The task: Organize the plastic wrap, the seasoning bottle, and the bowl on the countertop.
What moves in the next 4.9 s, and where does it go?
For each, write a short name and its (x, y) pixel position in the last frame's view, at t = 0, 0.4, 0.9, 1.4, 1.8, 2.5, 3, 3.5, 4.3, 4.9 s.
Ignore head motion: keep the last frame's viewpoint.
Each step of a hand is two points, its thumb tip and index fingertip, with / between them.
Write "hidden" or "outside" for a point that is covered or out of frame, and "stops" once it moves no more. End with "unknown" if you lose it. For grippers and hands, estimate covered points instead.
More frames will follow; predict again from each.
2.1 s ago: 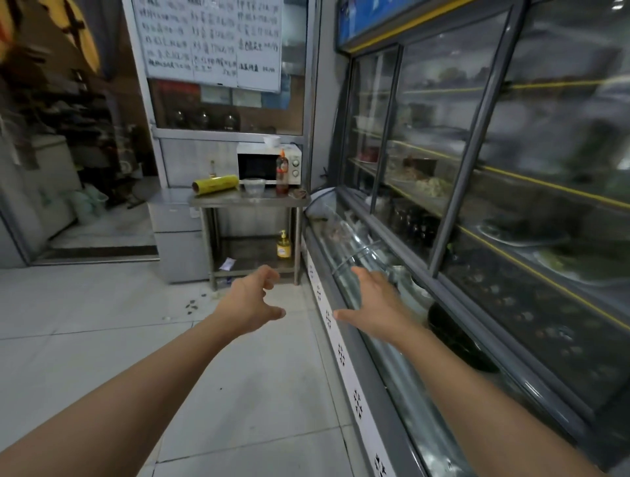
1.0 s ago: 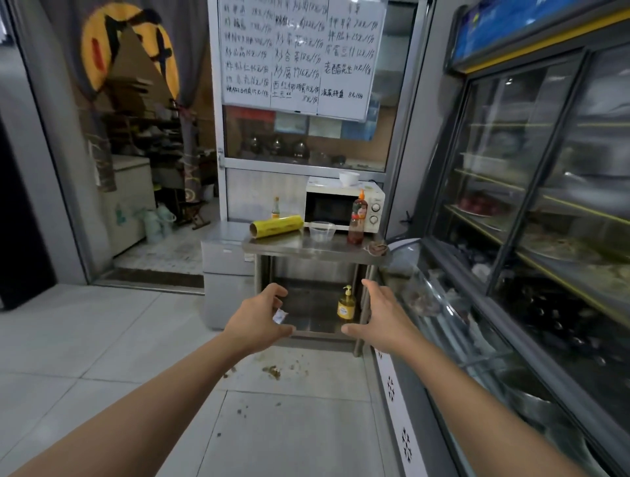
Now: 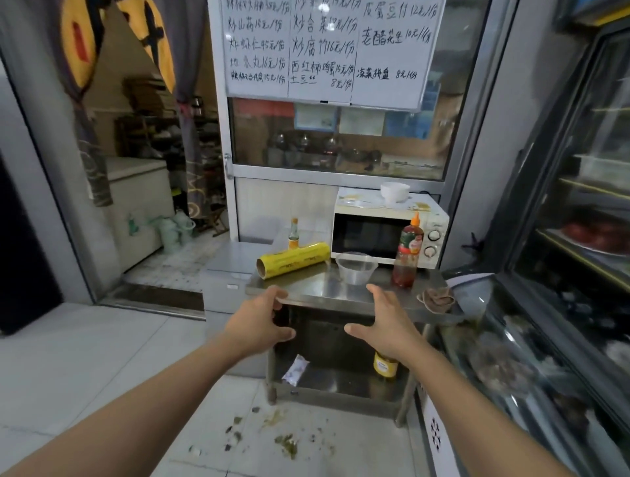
yellow plastic wrap roll: (293, 260) (293, 260) (293, 260) (293, 260) (293, 260) (291, 257) (291, 256) (284, 235) (295, 224) (297, 221)
left hand: (296, 331)/(288, 293) (282, 299)/(274, 272) (226, 266)/(226, 246) (220, 254)/(223, 240) (241, 252)/(246, 242) (258, 264)/(275, 248) (263, 261)/(278, 245) (269, 222)/(279, 220) (297, 196)/(304, 195) (307, 195)/(314, 197)
right hand: (344, 323)/(367, 279) (322, 299)/(340, 265) (255, 266)/(278, 242) (244, 254)/(265, 237) (255, 260)/(277, 245) (259, 272)/(280, 259) (255, 271)/(282, 258) (258, 235)/(284, 218) (287, 206)/(310, 194) (296, 203)/(318, 194)

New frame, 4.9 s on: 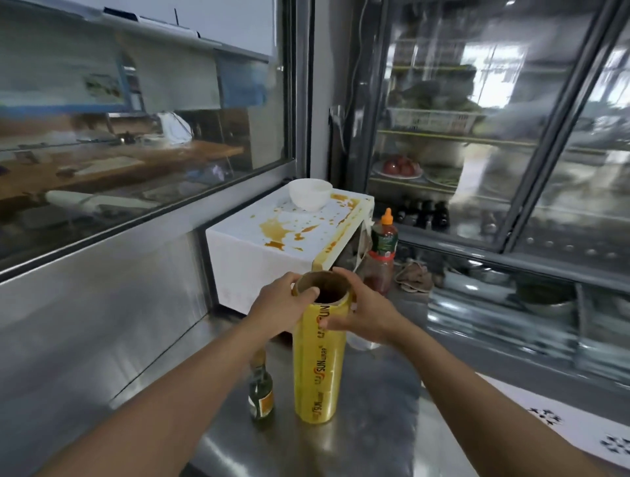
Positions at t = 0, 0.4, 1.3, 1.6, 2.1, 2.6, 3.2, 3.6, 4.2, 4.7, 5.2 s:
yellow plastic wrap roll: (320, 352) (319, 349) (240, 293) (210, 287) (208, 286) (209, 285) (207, 276) stops
small green glass seasoning bottle: (260, 389) (260, 389) (260, 389) (260, 389) (260, 389) (260, 389) (260, 389) (260, 389) (260, 385) (221, 357) (181, 321)
left hand: (318, 285)/(309, 279) (329, 314)/(312, 275) (245, 257)/(222, 227) (215, 254)/(196, 228) (216, 247)/(193, 234) (211, 251)/(180, 237) (231, 296)/(195, 268) (263, 373)/(230, 328) (263, 374)/(255, 363) (221, 342)/(212, 341) (180, 306)/(173, 307)
right hand: (320, 322)/(333, 266) (325, 348)/(335, 287) (233, 290)/(242, 248) (201, 276)/(207, 242) (206, 271)/(214, 237) (211, 266)/(216, 238) (235, 293)/(246, 256) (276, 326)/(286, 290) (286, 368)/(290, 330) (251, 339)/(251, 310) (224, 322)/(223, 300)

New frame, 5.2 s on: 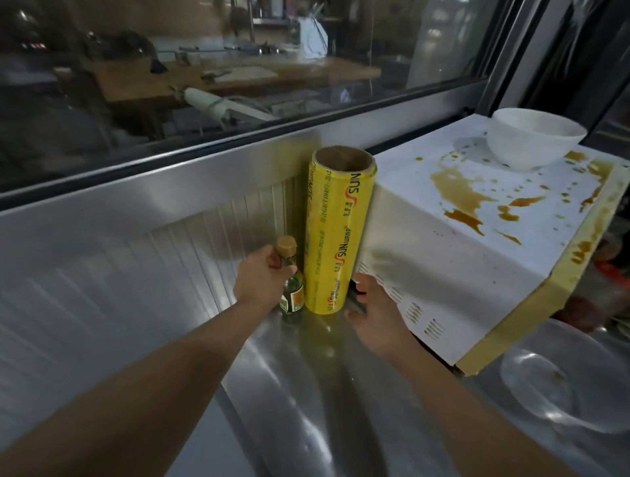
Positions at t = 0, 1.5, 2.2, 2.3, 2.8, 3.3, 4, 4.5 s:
red sauce bottle with orange cap: (598, 290) (598, 290) (598, 290) (598, 290) (628, 268) (627, 270) outside outside
clear plastic bowl: (569, 379) (569, 379) (569, 379) (569, 379) (569, 379) (569, 379) (558, 373) (564, 404)
left hand: (294, 266)/(285, 263) (417, 381)/(388, 306) outside/(590, 329) outside/(593, 319) (618, 353)/(581, 307) (597, 355)/(563, 307) (547, 380)/(501, 358) (526, 408)/(507, 387)
right hand: (345, 309)/(348, 275) (493, 409)/(545, 336) outside outside (617, 276)/outside (608, 271)/outside outside outside

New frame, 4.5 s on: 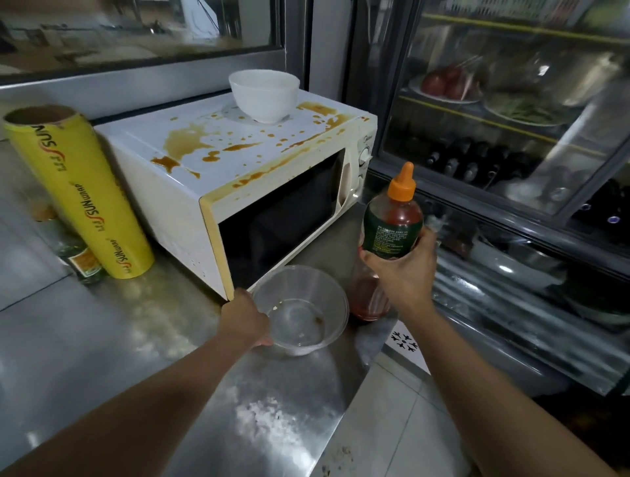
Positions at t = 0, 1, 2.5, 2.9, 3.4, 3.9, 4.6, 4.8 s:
red sauce bottle with orange cap: (387, 246) outside outside outside stops
clear plastic bowl: (298, 310) outside outside outside (47, 343) (52, 337) stops
left hand: (256, 317)/(249, 304) outside outside outside outside outside outside (2, 218)/(8, 200)
right hand: (361, 254)/(407, 227) outside outside/(1, 211) outside/(46, 221) (35, 288)/(104, 256) (17, 311)/(85, 268) (11, 236)/(104, 192) (96, 188)/(172, 152)

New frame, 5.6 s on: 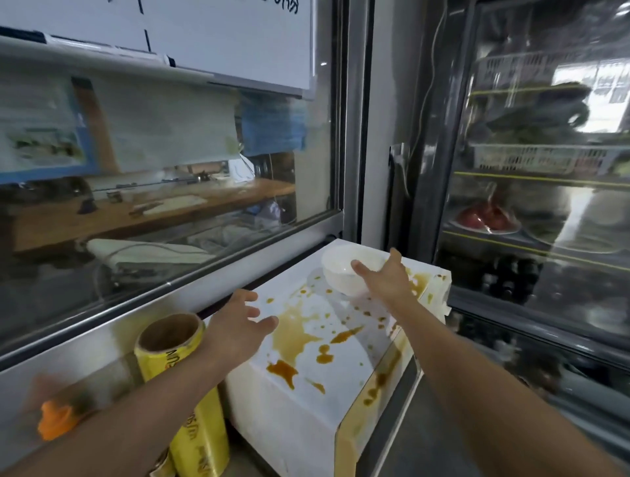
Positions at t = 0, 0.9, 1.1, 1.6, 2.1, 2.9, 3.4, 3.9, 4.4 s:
white bowl: (352, 269) (333, 280) (318, 284) (203, 399) outside outside stops
left hand: (277, 314)/(258, 295) (262, 327)/(242, 305) (237, 344)/(219, 319) outside/(72, 470) outside outside outside outside outside
right hand: (353, 258)/(393, 247) (356, 284)/(363, 266) (343, 294)/(349, 270) (243, 418)/(246, 368) outside outside outside outside outside

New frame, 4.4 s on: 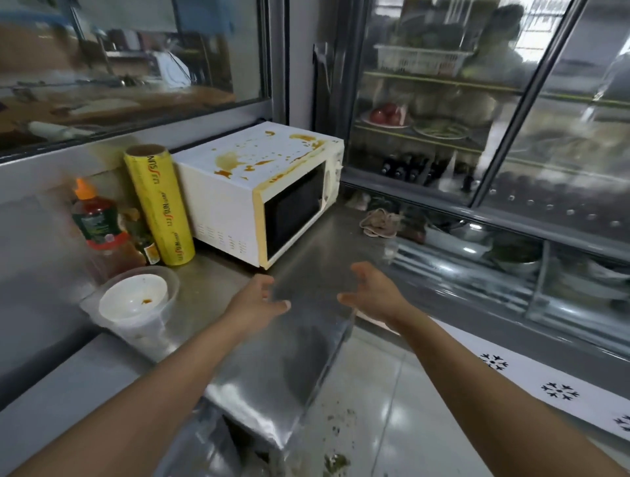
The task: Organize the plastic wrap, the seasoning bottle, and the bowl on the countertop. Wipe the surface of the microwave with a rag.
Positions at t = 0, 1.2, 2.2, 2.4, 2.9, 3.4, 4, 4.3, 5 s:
brown rag: (380, 223) (380, 223) (378, 228) (383, 214) (374, 175) (371, 168) (349, 171) stops
left hand: (289, 301)/(272, 278) (396, 222)/(377, 212) (378, 216)/(364, 211) (379, 208)/(364, 205) (376, 182)/(348, 180) (351, 174)/(360, 171) (330, 155)/(340, 152) (322, 149)/(330, 145) (314, 150)/(304, 139)
right hand: (338, 295)/(352, 266) (433, 219)/(427, 209) (380, 212)/(378, 215) (371, 193)/(371, 199) (367, 120)/(370, 117) (361, 111)/(363, 110) (348, 136)/(343, 128) (346, 136)/(333, 135) (360, 142)/(361, 135)

